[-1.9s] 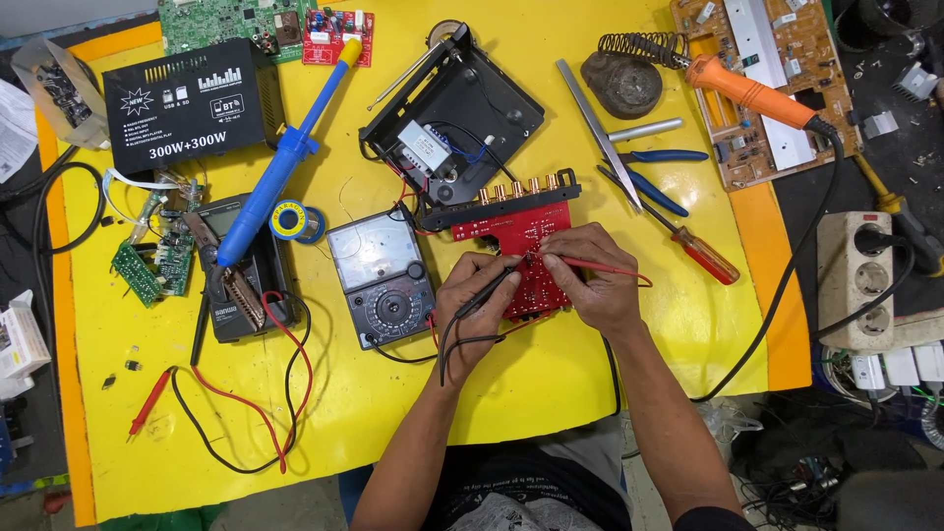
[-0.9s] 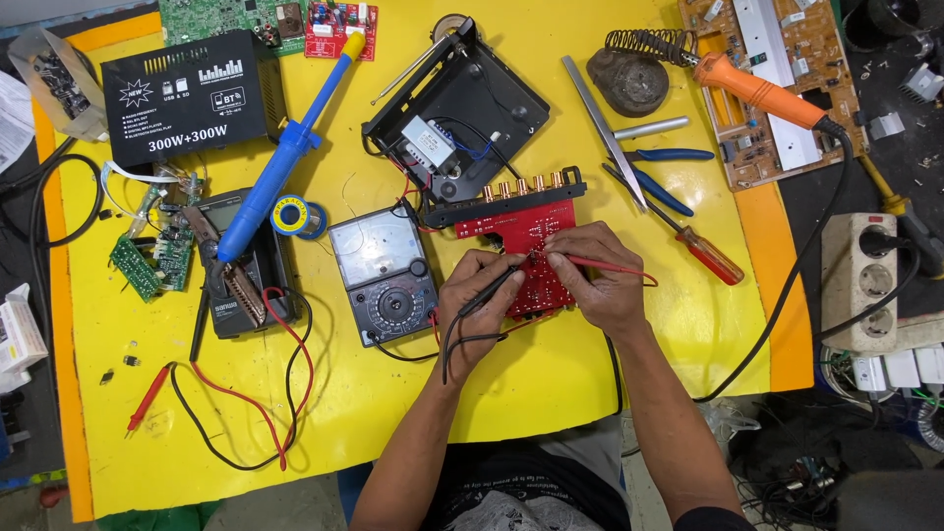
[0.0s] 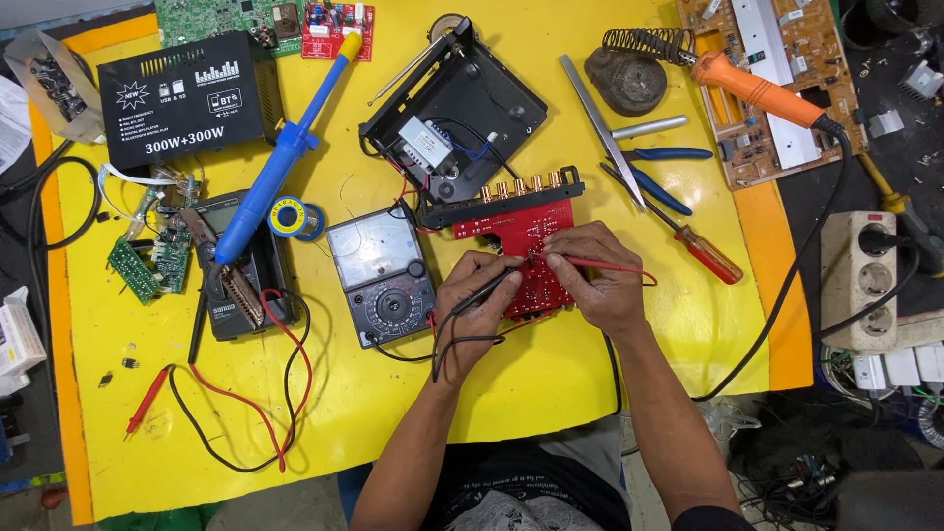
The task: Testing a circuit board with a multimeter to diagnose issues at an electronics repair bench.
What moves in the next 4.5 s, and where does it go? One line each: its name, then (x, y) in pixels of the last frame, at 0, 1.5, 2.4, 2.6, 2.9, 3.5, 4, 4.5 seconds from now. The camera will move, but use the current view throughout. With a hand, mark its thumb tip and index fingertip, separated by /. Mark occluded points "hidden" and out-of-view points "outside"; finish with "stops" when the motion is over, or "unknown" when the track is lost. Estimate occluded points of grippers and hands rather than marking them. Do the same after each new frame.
red multimeter probe: (596, 264) (596, 261) (592, 280) (593, 282) (584, 311) (590, 299) stops
right hand: (548, 253)/(547, 251) (553, 252)/(548, 251) (545, 266)/(542, 263) (544, 271)/(543, 265) (544, 288)/(546, 279) (547, 282)/(549, 274) stops

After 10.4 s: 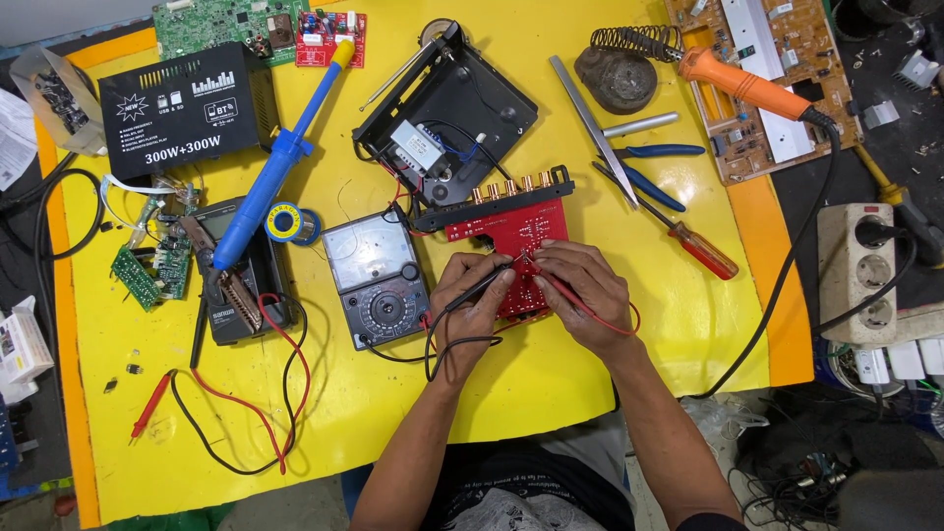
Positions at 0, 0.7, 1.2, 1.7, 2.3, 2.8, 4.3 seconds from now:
red multimeter probe: (571, 296) (576, 286) (566, 295) (568, 293) (586, 277) (578, 270) (582, 267)
black multimeter probe: (474, 289) (471, 286) (461, 288) (463, 287) (462, 297) (461, 301) (455, 302)
left hand: (508, 269)/(507, 255) (503, 268)/(501, 254) (493, 267)/(496, 254) (496, 269)/(498, 259) (493, 278)/(495, 267) (491, 282)/(494, 272) (484, 282)/(488, 273)

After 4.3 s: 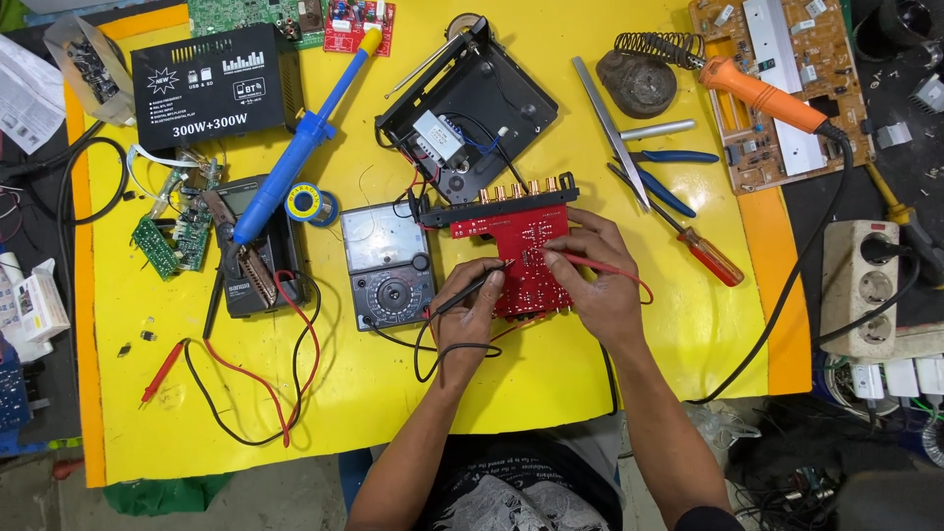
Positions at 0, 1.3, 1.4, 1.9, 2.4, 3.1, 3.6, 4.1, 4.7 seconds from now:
red multimeter probe: (592, 264) (568, 357) (568, 357) (565, 359) (568, 354) (583, 355) (593, 354) (581, 355) (577, 354)
black multimeter probe: (466, 291) (477, 360) (476, 360) (477, 361) (483, 361) (481, 358) (474, 358) (489, 355) (487, 356)
left hand: (496, 273)/(500, 264) (503, 339)/(501, 321) (502, 338)/(501, 320) (502, 338)/(500, 320) (508, 341)/(506, 321) (504, 337)/(504, 319) (501, 339)/(500, 321) (515, 337)/(514, 318) (514, 337)/(513, 319)
right hand: (549, 258)/(549, 244) (532, 331)/(534, 318) (532, 331)/(534, 319) (530, 331)/(532, 319) (539, 332)/(541, 320) (549, 328)/(552, 315) (556, 331)/(558, 316) (547, 329)/(550, 315) (547, 329)/(548, 315)

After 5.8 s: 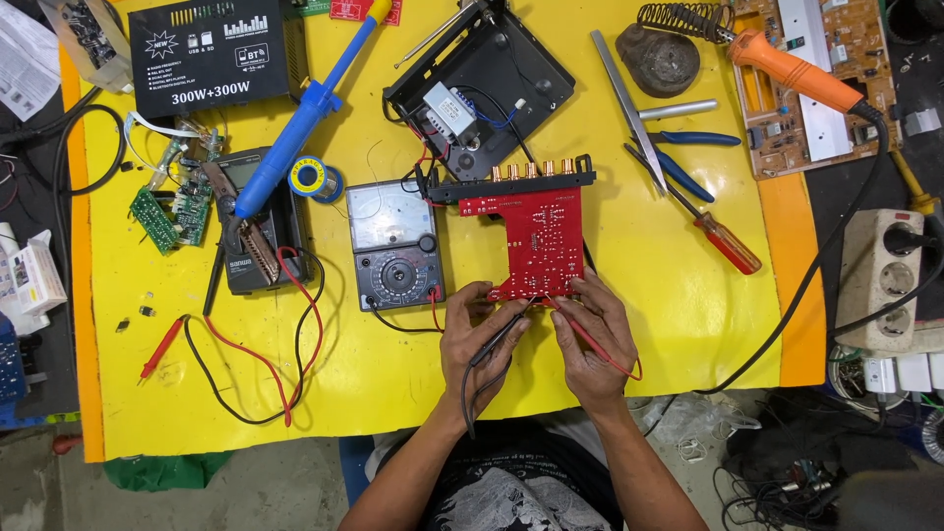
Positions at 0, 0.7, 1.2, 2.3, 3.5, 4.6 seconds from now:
red multimeter probe: (587, 338) (587, 337) (586, 336) (587, 337) (582, 337) (566, 301)
black multimeter probe: (494, 338) (495, 337) (494, 337) (495, 337) (476, 329) (481, 278)
left hand: (523, 319)/(522, 301) (522, 318)/(521, 300) (522, 317)/(521, 299) (522, 317)/(521, 299) (499, 311)/(501, 295) (505, 258)/(510, 243)
right hand: (556, 312)/(559, 298) (557, 312)/(559, 296) (557, 313)/(559, 296) (557, 312)/(559, 296) (548, 312)/(550, 295) (533, 260)/(533, 247)

